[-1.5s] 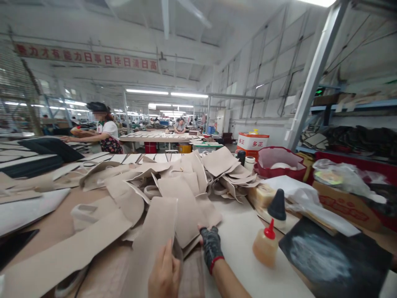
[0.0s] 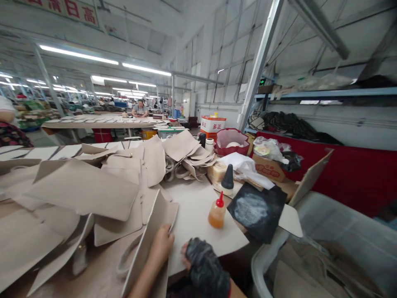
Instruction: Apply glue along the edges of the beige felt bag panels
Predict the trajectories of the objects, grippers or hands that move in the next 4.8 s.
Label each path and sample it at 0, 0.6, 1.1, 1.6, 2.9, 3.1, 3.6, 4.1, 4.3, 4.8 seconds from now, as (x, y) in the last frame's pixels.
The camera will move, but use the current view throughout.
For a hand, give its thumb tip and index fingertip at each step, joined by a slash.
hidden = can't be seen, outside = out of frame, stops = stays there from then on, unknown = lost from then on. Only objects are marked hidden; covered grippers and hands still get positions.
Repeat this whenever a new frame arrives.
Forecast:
glue bottle with red nozzle: (217, 214) (217, 212) (224, 211) (221, 214) (205, 215) (204, 213) (203, 211) (203, 214) (203, 218) (202, 230)
right hand: (194, 243)/(194, 239) (215, 216)/(212, 213) (229, 210)/(225, 203) (234, 202)/(230, 206) (209, 207)/(212, 207) (208, 204)/(210, 204) (207, 204)/(210, 202) (207, 206)/(209, 204) (207, 209)/(209, 207) (206, 220)/(208, 218)

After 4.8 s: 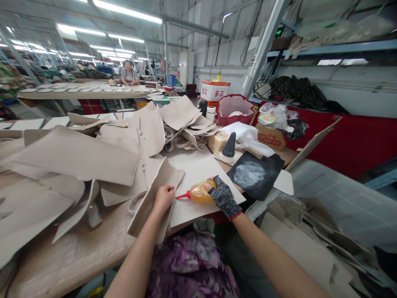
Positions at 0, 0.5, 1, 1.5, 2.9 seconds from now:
glue bottle with red nozzle: (202, 192) (201, 207) (200, 215) (210, 185) (214, 178)
left hand: (172, 191)/(177, 190) (173, 191)/(176, 190) (173, 191)/(177, 189) (173, 191)/(177, 191) (177, 193)/(182, 184)
right hand: (207, 184)/(208, 182) (205, 198)/(206, 196) (205, 205)/(206, 204) (215, 177)/(216, 178) (217, 179)/(211, 179)

